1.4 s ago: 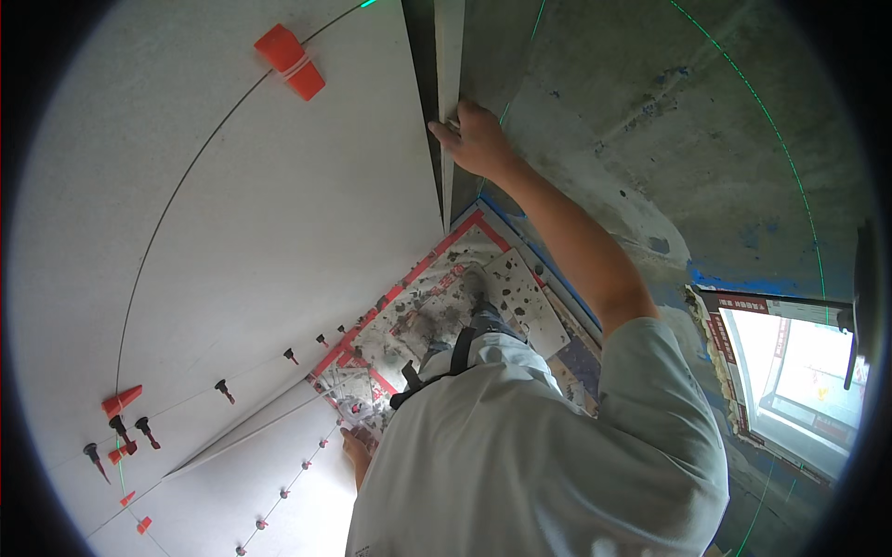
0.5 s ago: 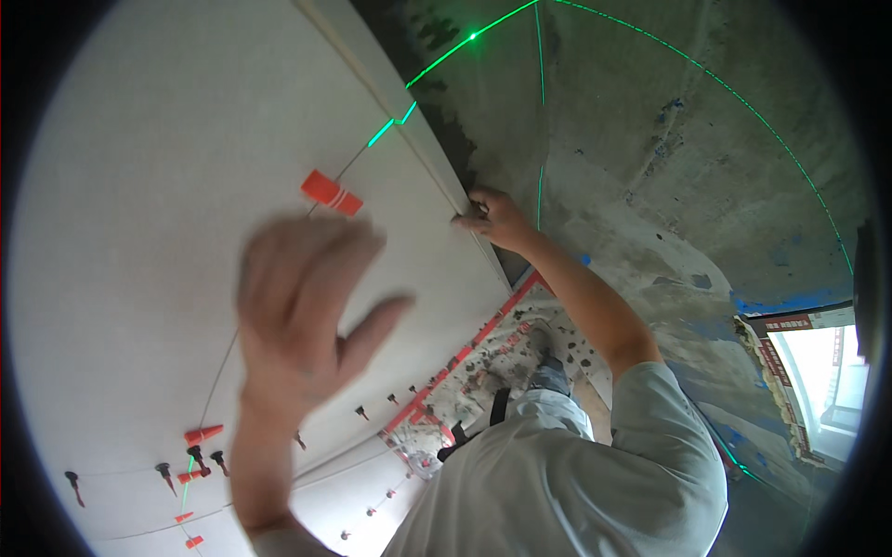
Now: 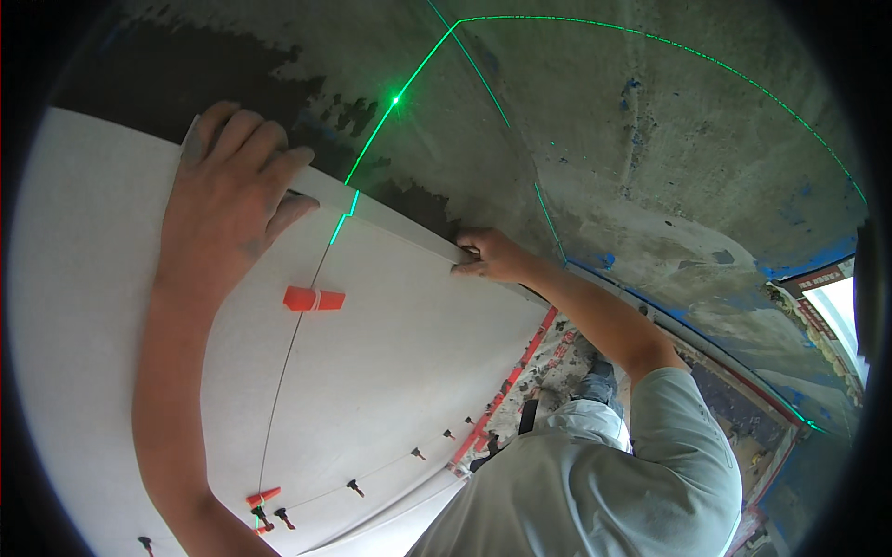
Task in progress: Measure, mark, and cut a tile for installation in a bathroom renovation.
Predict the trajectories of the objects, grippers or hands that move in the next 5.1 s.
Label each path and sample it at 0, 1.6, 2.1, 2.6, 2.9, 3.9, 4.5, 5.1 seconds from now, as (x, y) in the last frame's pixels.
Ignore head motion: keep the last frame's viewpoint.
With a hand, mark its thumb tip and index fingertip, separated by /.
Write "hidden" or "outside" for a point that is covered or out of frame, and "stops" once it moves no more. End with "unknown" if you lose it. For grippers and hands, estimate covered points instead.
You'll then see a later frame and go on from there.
long narrow tile strip: (411, 233) (413, 237) (417, 231) (417, 232) (400, 227) (376, 208) (364, 206) (363, 205)
dark blue carpenter pencil: hidden hidden hidden hidden hidden (475, 241) (444, 244) (443, 245)
right hand: (456, 275)/(460, 253) (463, 277)/(472, 258) (466, 276)/(479, 260) (466, 276)/(478, 262) (507, 297)/(517, 302) (409, 213)/(401, 204) (378, 222)/(385, 208) (375, 221)/(384, 210)

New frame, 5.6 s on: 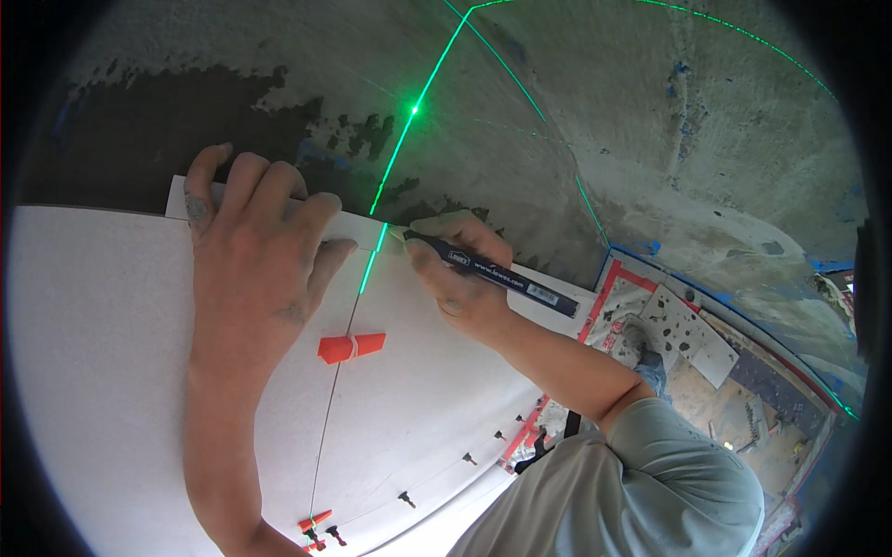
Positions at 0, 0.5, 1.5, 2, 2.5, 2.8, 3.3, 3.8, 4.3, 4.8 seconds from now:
long narrow tile strip: (394, 242) (393, 245) (485, 249) (533, 134) (547, 100) (542, 102) (523, 83) (518, 79) (512, 75) (511, 70)
dark blue carpenter pencil: (491, 272) (491, 272) (520, 280) (553, 167) (556, 142) (552, 149) (543, 148) (547, 149) (546, 148) (568, 157)
left hand: (330, 248)/(321, 215) (330, 249)/(321, 215) (344, 228)/(333, 174) unknown
right hand: (410, 251)/(415, 239) (409, 250)/(415, 238) (523, 284)/(526, 263) (560, 181)/(566, 168) (564, 154)/(567, 140) (559, 158)/(562, 143) (559, 154)/(561, 136) (558, 159)/(565, 134) (557, 161)/(564, 134) (564, 160)/(569, 139)

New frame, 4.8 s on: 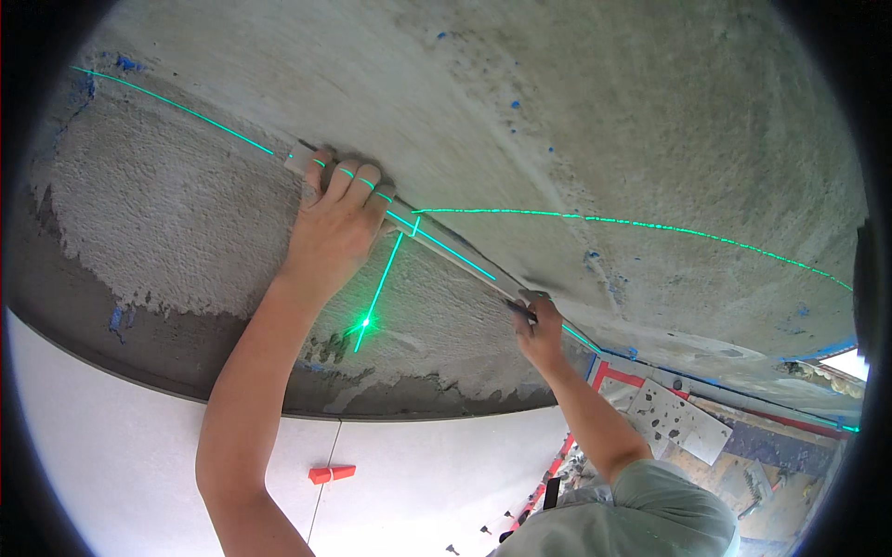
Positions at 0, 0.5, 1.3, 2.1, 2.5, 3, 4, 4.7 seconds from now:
long narrow tile strip: (460, 253) (445, 236) (439, 234) (440, 234) (437, 232) stops
dark blue carpenter pencil: (521, 311) (517, 278) (503, 268) (494, 267) (483, 269) stops
right hand: (518, 314)/(523, 294) (462, 257)/(452, 253) (455, 254)/(460, 245) (448, 257)/(457, 250) (443, 260)/(449, 249) stops

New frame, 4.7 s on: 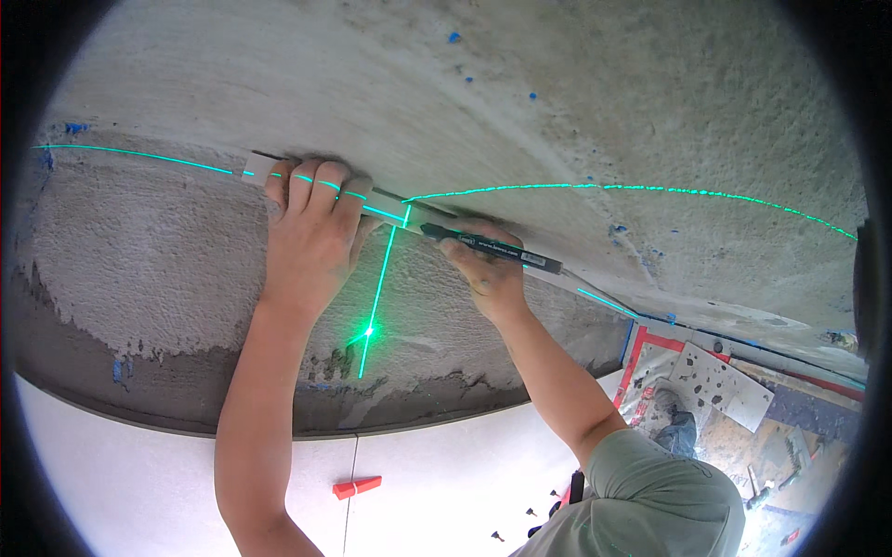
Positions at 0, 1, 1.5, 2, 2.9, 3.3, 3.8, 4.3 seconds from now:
long narrow tile strip: (425, 219) (466, 246) (449, 302) (796, 515) hidden hidden hidden hidden
dark blue carpenter pencil: (489, 248) (563, 297) (550, 332) (704, 550) hidden hidden hidden hidden
left hand: (363, 225)/(361, 187) (368, 234)/(358, 195) (238, 346)/(195, 311) unknown
right hand: (445, 248)/(446, 234) (521, 287)/(521, 274) (560, 345)/(568, 309) (716, 546)/(738, 551) unknown

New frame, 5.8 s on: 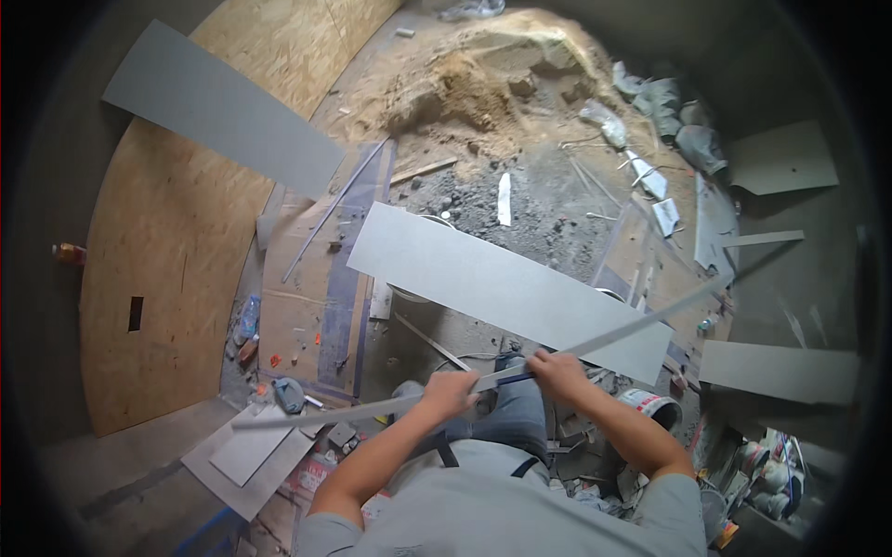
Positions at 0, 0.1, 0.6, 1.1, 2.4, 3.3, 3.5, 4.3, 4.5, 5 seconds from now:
long narrow tile strip: (499, 377) (500, 368) (471, 300) (465, 304) (519, 335) (519, 334) (519, 334) (552, 313) stops
dark blue carpenter pencil: (513, 377) (547, 341) (588, 273) (569, 280) (572, 282) (571, 282) (571, 281) (628, 386) (657, 404) (700, 376)
left hand: (476, 400)/(470, 383) (477, 359)/(475, 336) (410, 198)/(392, 188) (386, 201)/(374, 197) (377, 214)/(367, 216) (375, 214)/(367, 216) (376, 213)/(367, 215) (433, 278)/(420, 273) (538, 309)/(534, 300) (619, 290)/(612, 289)
right hand: (538, 376)/(535, 368) (566, 341)/(563, 333) (592, 276)/(589, 266) (576, 283)/(572, 270) (579, 290)/(581, 280) (579, 290)/(581, 281) (579, 290)/(581, 281) (625, 376)/(619, 376) (655, 395)/(645, 398) (689, 365)/(689, 366)

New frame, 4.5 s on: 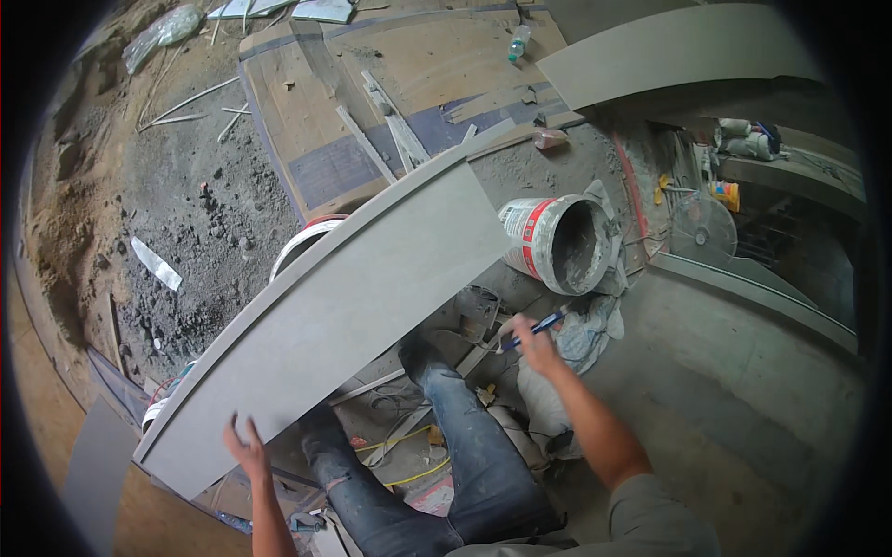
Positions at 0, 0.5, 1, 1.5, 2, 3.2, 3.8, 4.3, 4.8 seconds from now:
long narrow tile strip: (309, 260) (307, 259) (317, 279) (328, 281) (331, 280) (343, 238) (342, 223) (321, 252) (362, 349)
dark blue carpenter pencil: (531, 331) (578, 209) (497, 109) (479, 109) (474, 111) (520, 111) (503, 152) (505, 156) (533, 207)
left hand: (244, 423)/(231, 417) (274, 246)/(269, 255) (267, 245)/(266, 261) (259, 259)/(256, 266) (253, 264)/(256, 271) (243, 269)/(245, 273) (244, 263)/(245, 267) (293, 287)/(284, 275) (353, 345)/(343, 338)
right hand: (513, 323)/(501, 334) (537, 208)/(537, 209) (466, 128)/(465, 129) (452, 132)/(452, 133) (449, 136)/(450, 139) (465, 115)/(460, 110) (487, 140)/(477, 123) (487, 145)/(475, 132) (521, 198)/(509, 189)

